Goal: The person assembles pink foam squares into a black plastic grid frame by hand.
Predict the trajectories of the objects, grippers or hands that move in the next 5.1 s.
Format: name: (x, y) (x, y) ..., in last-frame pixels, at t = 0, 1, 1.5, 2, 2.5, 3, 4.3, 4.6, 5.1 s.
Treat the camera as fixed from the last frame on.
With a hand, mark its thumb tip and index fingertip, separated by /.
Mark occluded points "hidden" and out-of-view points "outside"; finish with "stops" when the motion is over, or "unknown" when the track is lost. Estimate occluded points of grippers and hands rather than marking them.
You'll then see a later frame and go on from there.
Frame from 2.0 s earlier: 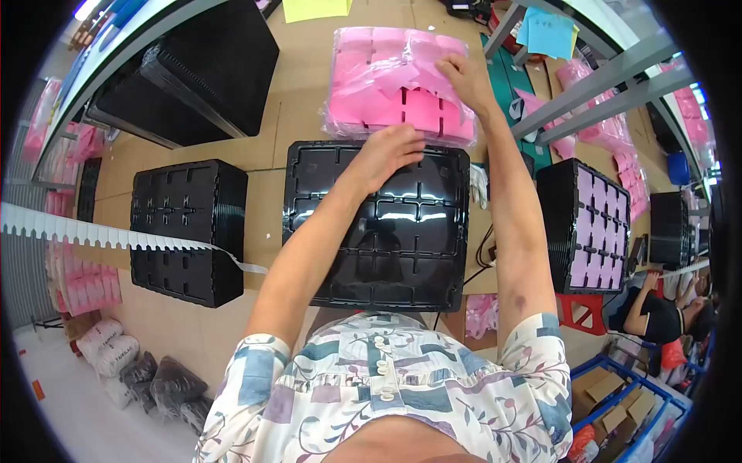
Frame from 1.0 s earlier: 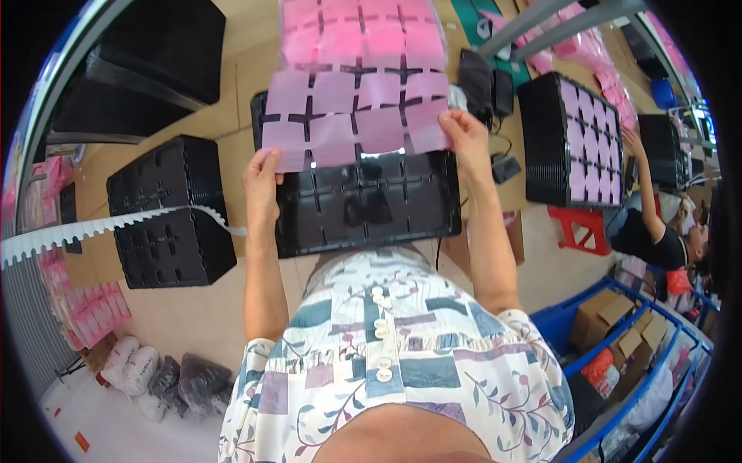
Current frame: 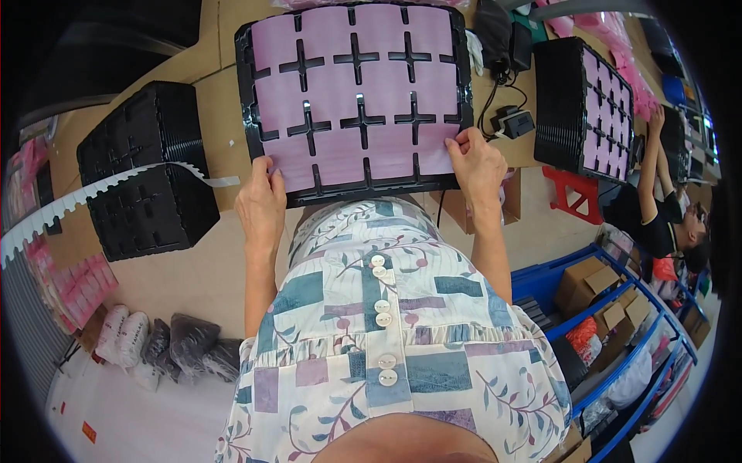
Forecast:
pink slotted foam sheet: (358, 90) (356, 101) (360, 98) (355, 96) (355, 94) (359, 91) (414, 106) (588, 141) (607, 124)
black plastic grid tray: (358, 95) (358, 95) (358, 95) (358, 95) (358, 95) (358, 95) (394, 96) (578, 137) (603, 123)
left hand: (274, 173)/(269, 166) (278, 176)/(275, 173) (279, 173)/(277, 169) (299, 181)/(298, 170) (319, 85)/(296, 53) (286, 57)/(280, 38) (262, 168)/(225, 140) (463, 118)/(458, 90) (547, 116)/(545, 77)
right hand: (451, 141)/(463, 144) (454, 143)/(460, 146) (454, 143)/(461, 145) (452, 164)/(455, 156) (416, 65)/(425, 32) (421, 61)/(431, 28) (505, 178)/(527, 161) (601, 200)/(601, 192) (615, 160)/(622, 160)

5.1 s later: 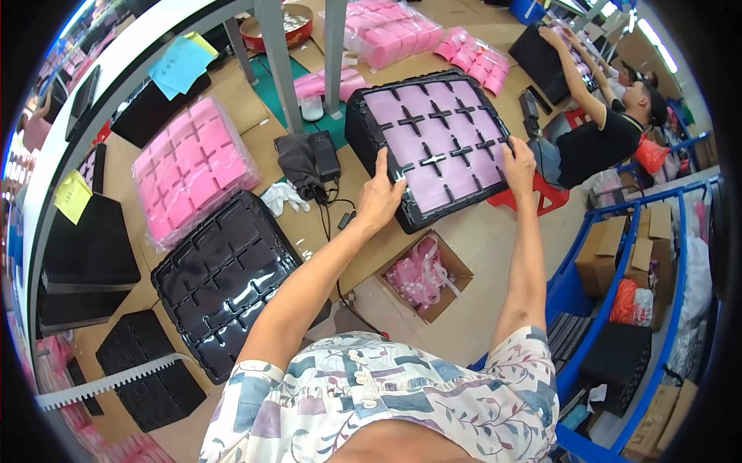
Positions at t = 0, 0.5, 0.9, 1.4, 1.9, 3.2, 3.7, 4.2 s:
long white strip of adhesive tabs: (116, 380) (116, 380) (116, 380) (116, 380) (133, 344) (132, 402) (140, 413) (150, 398)
left hand: (403, 181)/(381, 149) (415, 184)/(389, 154) (410, 186)/(385, 155) (195, 371)/(186, 369) (191, 329)/(191, 329) (204, 361)/(204, 360) (203, 364)/(202, 362) (201, 391)/(202, 387)
right hand: (503, 146)/(511, 136) (422, 193)/(425, 164) (415, 197)/(421, 165) (296, 300)/(286, 292) (219, 378)/(213, 373) (214, 360)/(218, 356) (216, 361)/(211, 363) (229, 355)/(229, 351)

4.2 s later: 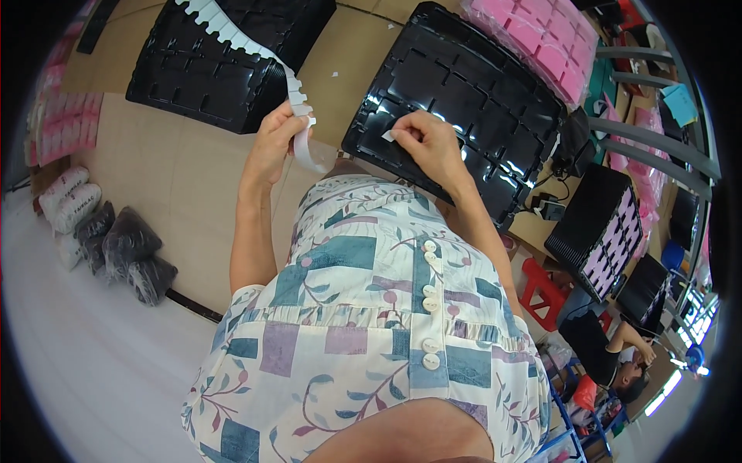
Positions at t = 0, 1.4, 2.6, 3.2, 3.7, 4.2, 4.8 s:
long white strip of adhesive tabs: (261, 51) (340, 64) (351, 68) (345, 65) (350, 69) (358, 69) (367, 65)
small white adhesive tab: (388, 135) (391, 134) (410, 126) (394, 139) (396, 136) (399, 135) (403, 139)
left hand: (311, 115)/(316, 112) (369, 121)/(373, 122) (371, 121)/(375, 122) (368, 119)/(373, 120) (370, 118)/(376, 120) (376, 119)/(382, 121) (380, 123)/(385, 123)
right hand: (400, 132)/(400, 128) (400, 130)/(406, 128) (413, 132)/(418, 132) (403, 137)/(408, 133) (396, 140)/(408, 133) (407, 134)/(412, 129) (406, 143)/(406, 136)

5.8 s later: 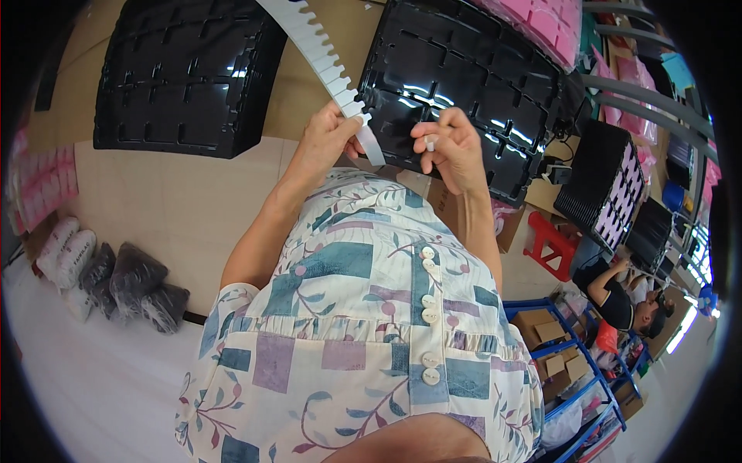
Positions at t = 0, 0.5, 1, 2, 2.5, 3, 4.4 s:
long white strip of adhesive tabs: (321, 56) (344, 33) (281, 22) (265, 14) (269, 7) (267, 14) outside
left hand: (362, 117)/(366, 116) (389, 106)/(389, 105) (376, 84)/(380, 83) (389, 97)/(394, 93) (392, 98)/(396, 96) (389, 96)/(395, 95) (438, 81)/(438, 80)
right hand: (430, 133)/(431, 128) (397, 114)/(399, 114) (408, 99)/(415, 100) (438, 9)/(444, 9) (440, 10)/(444, 7) (425, 30)/(433, 28) (509, 89)/(508, 89)

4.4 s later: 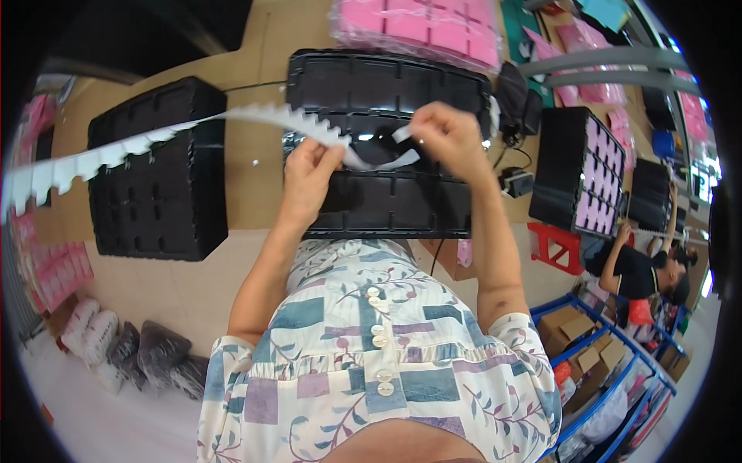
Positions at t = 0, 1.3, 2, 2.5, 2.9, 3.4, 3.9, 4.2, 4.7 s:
long white strip of adhesive tabs: (203, 120) (260, 109) (279, 101) (254, 126) (179, 153) (225, 173) (441, 359) (394, 307) (379, 291)
small white adhesive tab: (401, 134) (462, 96) hidden hidden hidden hidden hidden hidden hidden
small white adhesive tab: hidden hidden hidden hidden hidden (444, 189) (447, 208) stops
left hand: (341, 149)/(342, 147) (332, 139)/(336, 140) (326, 137)/(331, 138) (358, 142)/(358, 139) (353, 150)/(356, 150) (346, 190)/(345, 200) (365, 257)/(358, 261) (359, 227)/(353, 233) (365, 224)/(358, 230)
right hand: (413, 129)/(413, 128) (466, 93)/(473, 89) (454, 108)/(461, 106) (458, 139)/(461, 138) (361, 152)/(366, 145) (455, 185)/(454, 186) (453, 204)/(456, 200) stops

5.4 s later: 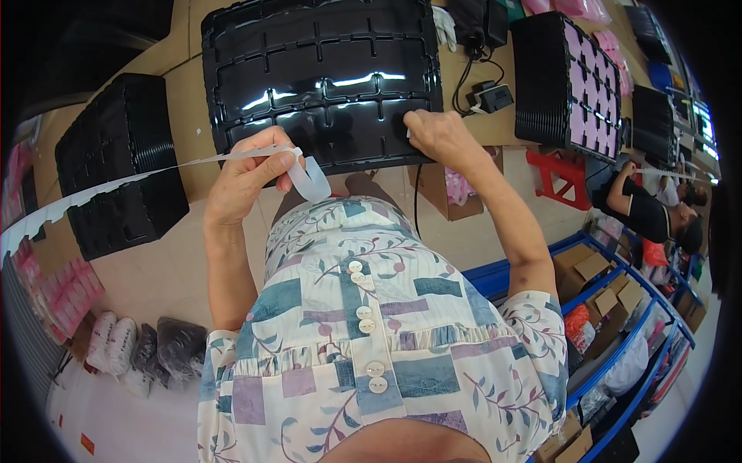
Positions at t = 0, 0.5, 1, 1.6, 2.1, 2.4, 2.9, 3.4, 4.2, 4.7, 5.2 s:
long white strip of adhesive tabs: (145, 175) (168, 167) (122, 261) (84, 218) (84, 218) (84, 218) (84, 218) (71, 229) (150, 119) (151, 137) (158, 204)
small white adhesive tab: (408, 133) (413, 133) (410, 131) (406, 153) hidden hidden hidden hidden hidden hidden hidden
small white adhesive tab: hidden hidden hidden hidden hidden hidden hidden hidden hidden (321, 201) (408, 131)
left hand: (293, 154)/(292, 162) (257, 170)/(257, 176) (195, 230)/(191, 228) (321, 222)/(309, 219) (319, 199)/(311, 199) (330, 197)/(323, 197) (90, 244)/(82, 243) (120, 186)/(120, 187) (277, 156)/(273, 148) (286, 144)/(285, 143) (241, 173)/(241, 171)
right hand: (417, 129)/(420, 126) (444, 120)/(448, 120) (418, 129)/(422, 125) (416, 151)/(421, 150) (489, 162)/(490, 163) (493, 157)/(489, 156) (504, 171)/(506, 166) (509, 176)/(509, 179) (311, 168)/(310, 158) (336, 186)/(337, 189) (414, 125)/(419, 120)

